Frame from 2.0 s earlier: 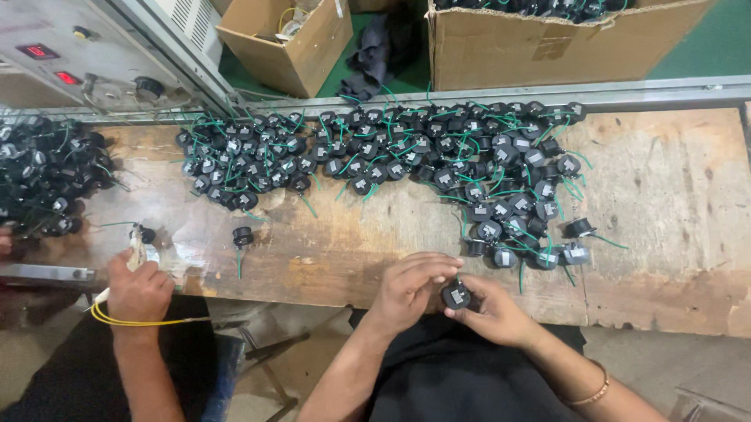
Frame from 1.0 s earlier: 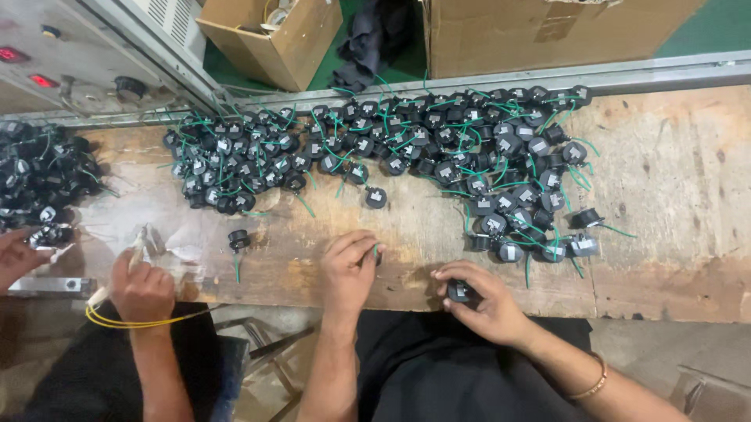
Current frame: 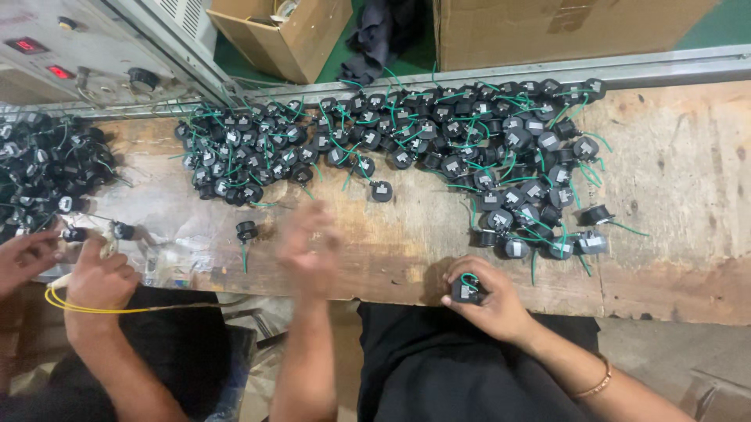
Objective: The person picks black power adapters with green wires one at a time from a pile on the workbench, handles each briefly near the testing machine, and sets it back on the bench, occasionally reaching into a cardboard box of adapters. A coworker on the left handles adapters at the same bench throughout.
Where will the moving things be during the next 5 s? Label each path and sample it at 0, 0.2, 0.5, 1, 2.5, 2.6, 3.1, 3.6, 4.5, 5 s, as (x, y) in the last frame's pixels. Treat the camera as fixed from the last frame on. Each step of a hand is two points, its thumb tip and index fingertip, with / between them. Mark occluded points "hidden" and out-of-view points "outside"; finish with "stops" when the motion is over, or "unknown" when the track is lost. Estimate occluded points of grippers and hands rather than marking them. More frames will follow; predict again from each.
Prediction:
black adapter with green wire: (467, 290) (455, 287) (447, 300) (448, 299) hidden hidden (488, 291) (478, 308) (477, 318) (503, 277)
black adapter with green wire: hidden hidden hidden hidden (450, 308) (450, 309) (468, 277) hidden hidden (467, 278)
black adapter with green wire: hidden hidden hidden (395, 251) (395, 251) (395, 251) (363, 251) (455, 297) (452, 311) (484, 260)
black adapter with green wire: hidden hidden hidden hidden hidden hidden (396, 250) (396, 250) (396, 250) (388, 274)
bunch of black adapters: (238, 176) (240, 171) (323, 178) (404, 204) (404, 204) (404, 204) (404, 204) (404, 204) (404, 204) hidden
left hand: (342, 223)/(327, 212) (248, 144)/(209, 132) (345, 188)/(312, 165) (346, 247)/(334, 223) (459, 303)/(437, 294) (449, 295)/(424, 290) (363, 251)/(363, 243) (455, 308)/(439, 299) (446, 318)/(438, 297) (389, 276)/(391, 261)
right hand: (444, 302)/(449, 280) (443, 300)/(438, 269) (436, 308)/(424, 296) (437, 304)/(426, 295) (442, 319)/(440, 297) (440, 321)/(442, 301) (452, 313)/(449, 278) (446, 321)/(446, 292) (449, 331)/(445, 295) (485, 290)/(470, 254)

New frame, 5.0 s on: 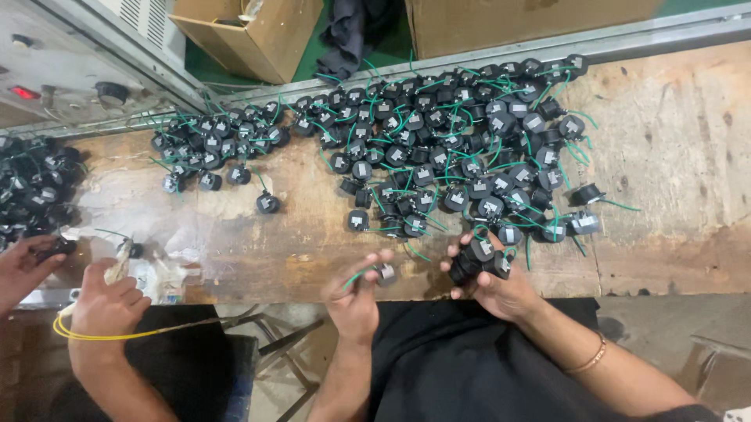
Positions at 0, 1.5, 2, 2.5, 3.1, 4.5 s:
black adapter with green wire: (499, 265) (500, 268) (491, 287) (507, 267) (482, 282) hidden
black adapter with green wire: (479, 250) (485, 248) (484, 267) (497, 245) hidden hidden
black adapter with green wire: (383, 273) (457, 280) (451, 257) (465, 251) (449, 252) hidden
black adapter with green wire: (358, 220) (452, 251) (443, 277) (468, 280) (453, 272) hidden
black adapter with green wire: hidden (414, 226) (414, 226) (414, 226) (438, 298) hidden
left hand: (384, 274)/(384, 260) (449, 268)/(448, 261) (441, 282)/(424, 278) (426, 265)/(423, 253) (428, 274)/(424, 263) (371, 209)/(381, 184)
right hand: (481, 280)/(464, 244) (473, 282)/(472, 238) (453, 285)/(472, 250) (483, 287)/(476, 239) (464, 297)/(447, 232) outside

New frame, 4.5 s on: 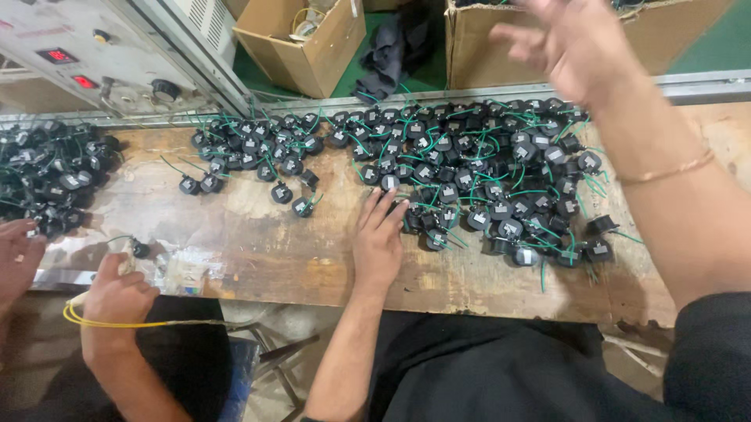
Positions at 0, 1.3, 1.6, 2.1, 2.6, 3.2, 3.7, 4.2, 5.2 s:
black adapter with green wire: hidden (371, 217) (406, 282) (454, 295) (447, 298) (460, 299) (459, 298) hidden hidden
black adapter with green wire: hidden (436, 236) (436, 236) (436, 236) (436, 236) (454, 292) (448, 295) (476, 305) (489, 297)
black adapter with green wire: hidden hidden hidden hidden hidden (405, 232) (405, 232) (387, 230) (461, 287)
left hand: (391, 221)/(404, 198) (382, 225)/(369, 197) (418, 280)/(418, 272) (449, 300)/(443, 291) (399, 235)/(401, 219) (439, 274)/(443, 267) (417, 273)/(408, 277) (386, 236)/(380, 215) (438, 282)/(448, 271)
right hand: (536, 3)/outside (452, 312)/(451, 293) (449, 308)/(449, 272) (442, 307)/(445, 291) (436, 304)/(433, 281) (432, 309)/(431, 279) (430, 308)/(436, 286) (433, 323)/(449, 306) (446, 305)/(448, 278)

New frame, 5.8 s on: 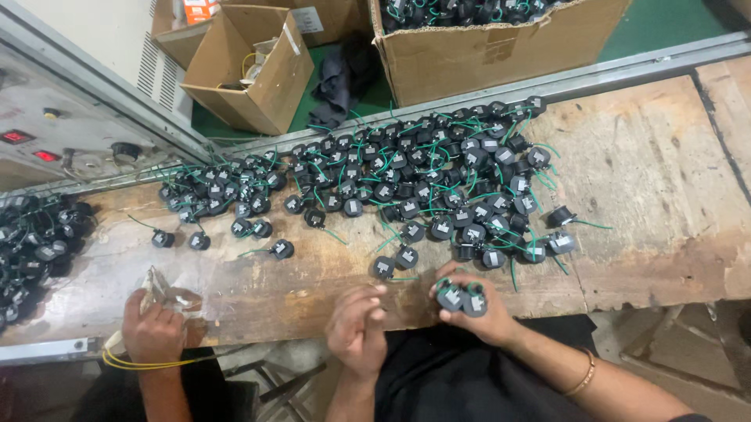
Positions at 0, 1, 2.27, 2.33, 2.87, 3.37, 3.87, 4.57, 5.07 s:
black adapter with green wire: (474, 304) (475, 296) (482, 287) (483, 287) (504, 286) hidden hidden hidden hidden
black adapter with green wire: (451, 298) (455, 280) (465, 270) (468, 270) (486, 271) hidden hidden hidden hidden
black adapter with green wire: (383, 267) (430, 290) (431, 270) (433, 269) (434, 281) hidden hidden hidden hidden
black adapter with green wire: (406, 257) (406, 257) (439, 299) (441, 297) (458, 303) hidden hidden hidden hidden
bunch of black adapters: (223, 191) (223, 191) (223, 191) (223, 191) (223, 191) (223, 191) (223, 191) (261, 207) (368, 249)
left hand: (391, 302)/(381, 295) (420, 306)/(424, 298) (423, 296)/(418, 286) (422, 305)/(419, 294) (365, 287)/(359, 286) (349, 271)/(344, 268) (241, 217)/(208, 213) (259, 184)/(229, 154) (362, 203)/(339, 174)
right hand: (438, 320)/(436, 291) (440, 307)/(440, 272) (453, 304)/(452, 266) (454, 304)/(453, 265) (472, 304)/(468, 263) (442, 125)/(422, 91) (428, 337)/(408, 319) (431, 360)/(416, 337) (404, 355)/(370, 339)

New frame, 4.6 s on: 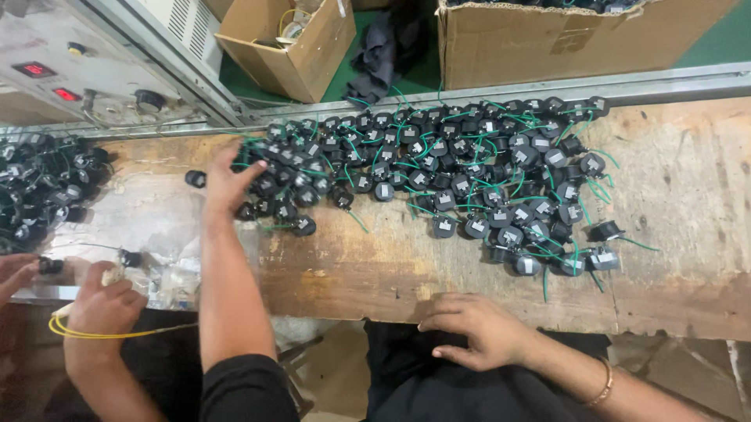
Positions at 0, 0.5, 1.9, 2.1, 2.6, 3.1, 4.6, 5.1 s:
black adapter with green wire: hidden hidden (443, 324) (445, 326) (450, 327) (453, 318) (456, 316) (481, 308)
black adapter with green wire: hidden hidden hidden hidden (387, 266) (427, 314) (440, 318) (463, 307)
bunch of black adapters: (282, 176) (388, 236) (405, 228) stops
left hand: (282, 152)/(254, 116) (388, 186)/(368, 152) (429, 305)/(421, 299) (430, 315)/(432, 307) (410, 301)/(394, 290) (418, 300)/(419, 295) (425, 314)/(426, 302) (426, 285)/(412, 276)
right hand: (439, 355)/(426, 330) (409, 345)/(378, 324) (443, 352)/(431, 309) (442, 348)/(433, 312) (435, 341)/(433, 320) (443, 345)/(433, 295) (441, 341)/(436, 303) (465, 338)/(462, 309)

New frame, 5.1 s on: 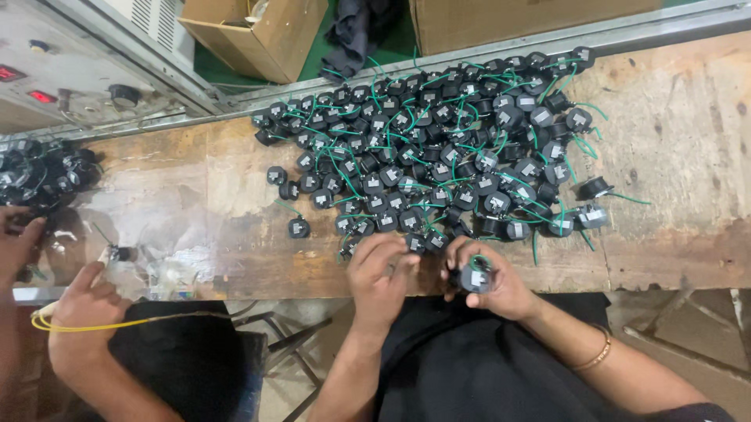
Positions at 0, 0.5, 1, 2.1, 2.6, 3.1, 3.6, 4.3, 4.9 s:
black adapter with green wire: (475, 278) (483, 285) (462, 306) (498, 268) (508, 268) (498, 270) (497, 281) (485, 270) (488, 271)
black adapter with green wire: (413, 244) (420, 277) (438, 293) (478, 250) (492, 255) (483, 250) (482, 263) (465, 247) (467, 248)
black adapter with green wire: hidden hidden hidden (454, 273) (468, 276) (462, 277) (451, 270) (438, 265) (438, 265)
black adapter with green wire: hidden (436, 241) (436, 241) (436, 241) (435, 241) (447, 254) (449, 293) (442, 289) (444, 289)
left hand: (419, 259)/(405, 252) (419, 274)/(407, 264) (439, 293)/(421, 282) (438, 272)/(436, 261) (437, 252)/(420, 235) (448, 271)/(441, 265) (449, 280)/(424, 274) (331, 216)/(329, 204) (333, 250)/(330, 235)
right hand: (460, 308)/(457, 280) (450, 310)/(441, 270) (436, 311)/(434, 283) (467, 280)/(459, 251) (483, 283)/(470, 252) (473, 282)/(465, 240) (462, 292)/(466, 257) (465, 285)/(445, 231) (469, 285)/(446, 237)

